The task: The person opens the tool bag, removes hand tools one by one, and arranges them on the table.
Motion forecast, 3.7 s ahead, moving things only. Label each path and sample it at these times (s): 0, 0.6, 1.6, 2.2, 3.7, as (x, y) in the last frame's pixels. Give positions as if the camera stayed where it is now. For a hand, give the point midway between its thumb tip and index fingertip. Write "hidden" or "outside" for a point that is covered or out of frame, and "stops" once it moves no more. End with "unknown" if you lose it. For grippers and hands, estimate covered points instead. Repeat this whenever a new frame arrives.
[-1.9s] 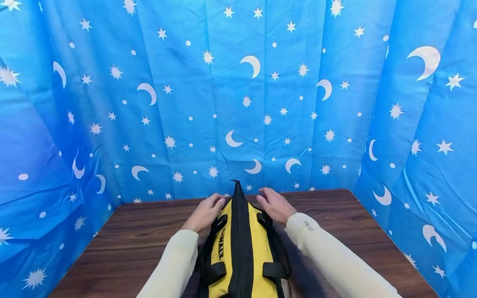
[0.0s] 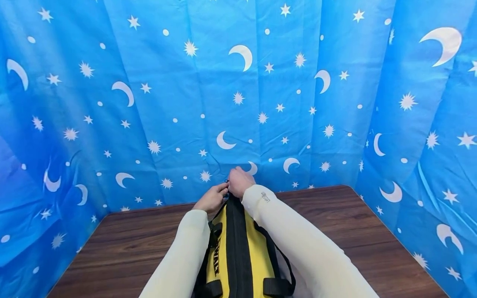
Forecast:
right hand: (220, 182) (220, 182) (219, 204) (219, 226) (225, 292)

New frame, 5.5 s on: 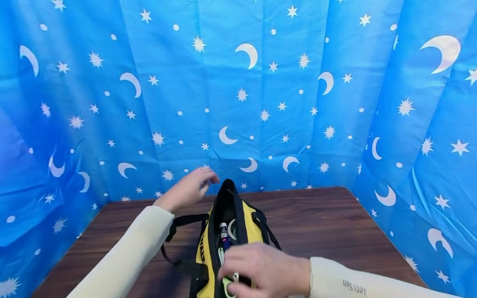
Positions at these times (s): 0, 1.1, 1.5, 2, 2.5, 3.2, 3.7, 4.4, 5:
yellow and black tool bag: (231, 245) (227, 256) (227, 258) (228, 258) (227, 260) (226, 261) (227, 259) (228, 264) (229, 255)
wide clear packing tape roll: hidden (235, 275) (235, 275) (235, 275) (235, 275) (234, 289) (233, 283) (214, 240) (246, 196)
left hand: (206, 182) (193, 247) (166, 254) (155, 260) (172, 267) (173, 266) (175, 265) (177, 265) (177, 268)
right hand: (217, 280) (230, 247) (257, 239) (272, 237) (229, 251) (227, 271) (228, 272) (216, 236) (252, 195)

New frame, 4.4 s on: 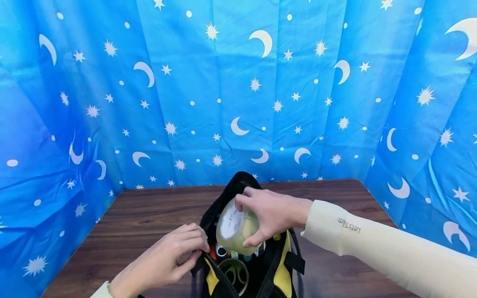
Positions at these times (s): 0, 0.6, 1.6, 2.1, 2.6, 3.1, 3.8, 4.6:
yellow and black tool bag: (244, 252) (244, 243) (247, 245) (247, 245) (245, 244) (244, 245) (243, 244) (235, 247)
wide clear packing tape roll: (240, 228) (275, 186) (330, 212) (321, 225) (314, 229) (313, 231) (313, 231) (303, 232)
left hand: (195, 251) (195, 254) (192, 254) (194, 253) (193, 251) (192, 251) (181, 247) (173, 251)
right hand: (232, 225) (268, 186) (318, 215) (310, 225) (304, 230) (303, 227) (302, 226) (303, 231)

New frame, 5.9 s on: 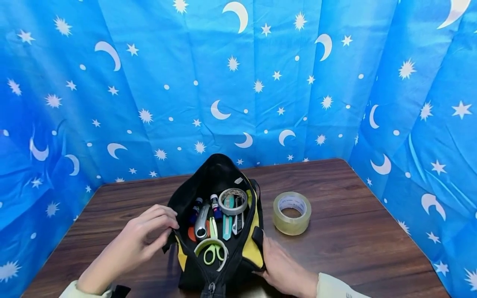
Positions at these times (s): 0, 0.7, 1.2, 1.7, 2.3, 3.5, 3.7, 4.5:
yellow and black tool bag: (219, 228) (213, 234) (212, 235) (211, 236) (213, 233) (217, 232) (219, 232) (222, 231)
white tape roll with yellow core: (211, 254) (211, 254) (211, 254) (211, 254) (205, 251) (239, 167) (261, 161) (335, 191)
left hand: (166, 228) (153, 238) (153, 240) (156, 241) (158, 238) (161, 238) (163, 237) (166, 236)
right hand: (244, 249) (228, 206) (192, 222) (186, 237) (196, 229) (238, 155) (261, 152) (332, 185)

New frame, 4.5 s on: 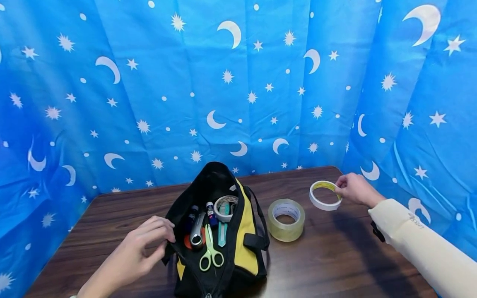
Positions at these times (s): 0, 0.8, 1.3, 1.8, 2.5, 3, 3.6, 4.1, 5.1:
yellow and black tool bag: (218, 234) (216, 236) (220, 231) (219, 218) (218, 221) (210, 231) (193, 248) (193, 248) (208, 233)
white tape roll with yellow core: (326, 195) (319, 220) (319, 215) (319, 220) stops
white tape roll with printed pale core: (227, 208) (227, 208) (227, 208) (227, 208) (227, 208) (227, 208) hidden hidden (209, 205)
left hand: (163, 240) (159, 242) (163, 236) (166, 224) (165, 227) (158, 236) (138, 251) (136, 252) (156, 238)
right hand: (323, 189) (315, 212) (314, 208) (306, 180) (249, 169) (192, 198) (193, 222) (194, 222) (200, 205)

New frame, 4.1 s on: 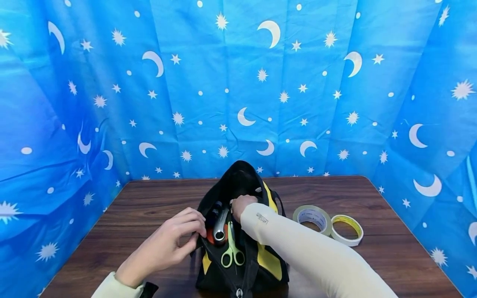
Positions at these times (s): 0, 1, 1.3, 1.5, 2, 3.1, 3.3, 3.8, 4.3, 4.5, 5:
yellow and black tool bag: (241, 233) (253, 221) (253, 222) (253, 221) (256, 219) (259, 215) (258, 216) (258, 222) stops
white tape roll with printed pale core: hidden (239, 196) (237, 185) (239, 181) (263, 161) (363, 188) (377, 200) (378, 215) (380, 217) stops
left hand: (192, 233) (207, 223) (208, 222) (208, 222) (213, 220) (215, 216) (214, 216) (213, 223) stops
right hand: (227, 212) (235, 196) (235, 189) (238, 184) (267, 170) (354, 198) (366, 209) (368, 223) (365, 220) (361, 210) (335, 192)

